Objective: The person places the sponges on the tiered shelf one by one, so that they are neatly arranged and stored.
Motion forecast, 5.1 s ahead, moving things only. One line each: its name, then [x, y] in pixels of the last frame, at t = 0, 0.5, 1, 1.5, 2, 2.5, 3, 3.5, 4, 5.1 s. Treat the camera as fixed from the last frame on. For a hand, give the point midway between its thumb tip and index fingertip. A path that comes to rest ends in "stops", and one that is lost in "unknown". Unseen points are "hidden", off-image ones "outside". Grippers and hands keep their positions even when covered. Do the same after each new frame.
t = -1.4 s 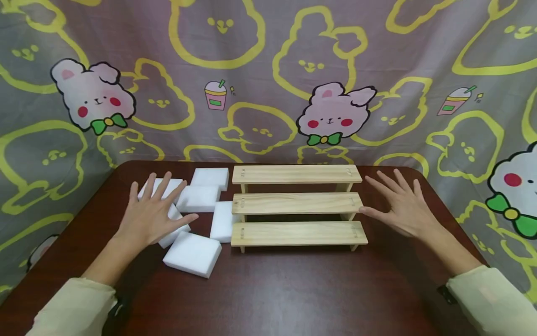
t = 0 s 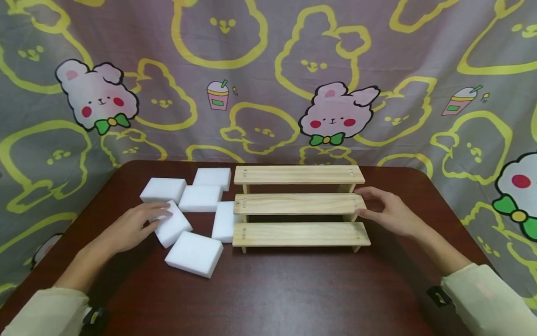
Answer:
white rectangular sponge: [170, 223] [162, 228] [162, 227] [163, 226] [160, 221] [165, 213] [179, 201] [195, 190] [212, 177] [249, 169]
left hand: [166, 220] [151, 225] [147, 228] [149, 227] [145, 224] [150, 219] [161, 207] [177, 196] [196, 182] [234, 172]

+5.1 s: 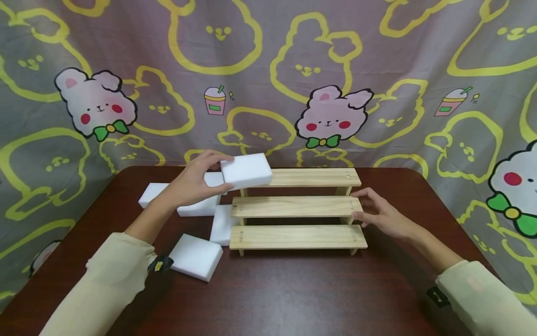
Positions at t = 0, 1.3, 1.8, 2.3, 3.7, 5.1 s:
white rectangular sponge: [246, 171] [272, 168] [282, 170] [288, 172] [302, 171] [319, 168]
left hand: [232, 174] [258, 170] [269, 172] [275, 174] [288, 173] [306, 168]

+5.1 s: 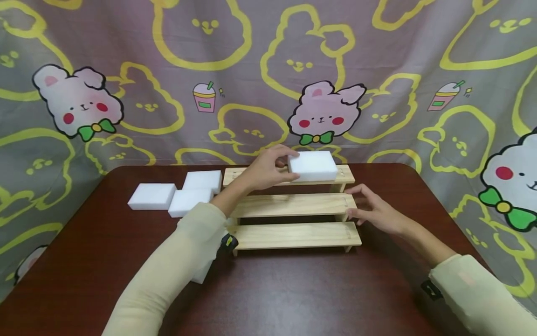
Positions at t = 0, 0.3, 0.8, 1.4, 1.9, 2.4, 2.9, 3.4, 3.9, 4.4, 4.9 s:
left hand: [299, 166] [300, 166] [302, 167] [302, 167] [300, 162] [275, 154] [240, 155] [203, 161] [168, 182] [151, 195] [145, 199]

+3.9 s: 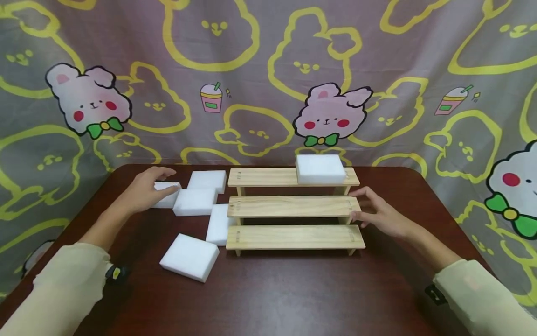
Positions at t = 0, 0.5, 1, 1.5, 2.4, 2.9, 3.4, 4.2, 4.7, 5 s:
white rectangular sponge: [163, 194] [161, 195] [158, 201] [155, 204] [142, 195] [153, 187] [163, 178] [192, 171] [208, 165] [218, 165]
left hand: [174, 181] [157, 193] [151, 197] [146, 205] [132, 200] [141, 193] [151, 185] [177, 178] [191, 173] [202, 171]

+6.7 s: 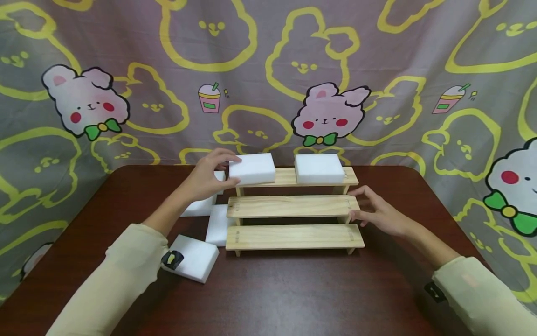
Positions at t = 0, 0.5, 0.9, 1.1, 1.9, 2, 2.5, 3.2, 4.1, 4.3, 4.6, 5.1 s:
white rectangular sponge: [252, 169] [255, 168] [261, 168] stops
left hand: [240, 172] [243, 171] [248, 170] [249, 170] [252, 172] [252, 172] [252, 172] [242, 171] [202, 201] [198, 215] [190, 234] [185, 247]

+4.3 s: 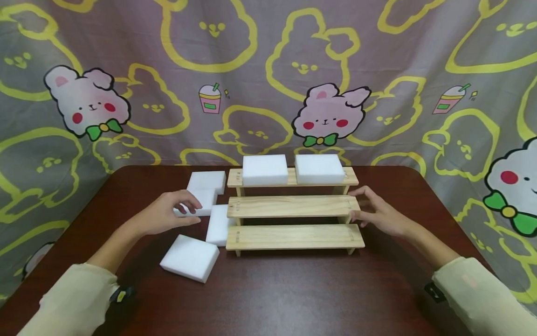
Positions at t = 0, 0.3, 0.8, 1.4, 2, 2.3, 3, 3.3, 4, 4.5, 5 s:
white rectangular sponge: [190, 258] [190, 258] [190, 258] [181, 246] [175, 239] [171, 237] [179, 222] [183, 215] [198, 212] [211, 208] [226, 209]
left hand: [199, 215] [191, 234] [185, 246] [173, 240] [165, 239] [164, 236] [171, 222] [175, 217] [189, 214] [203, 212] [217, 212]

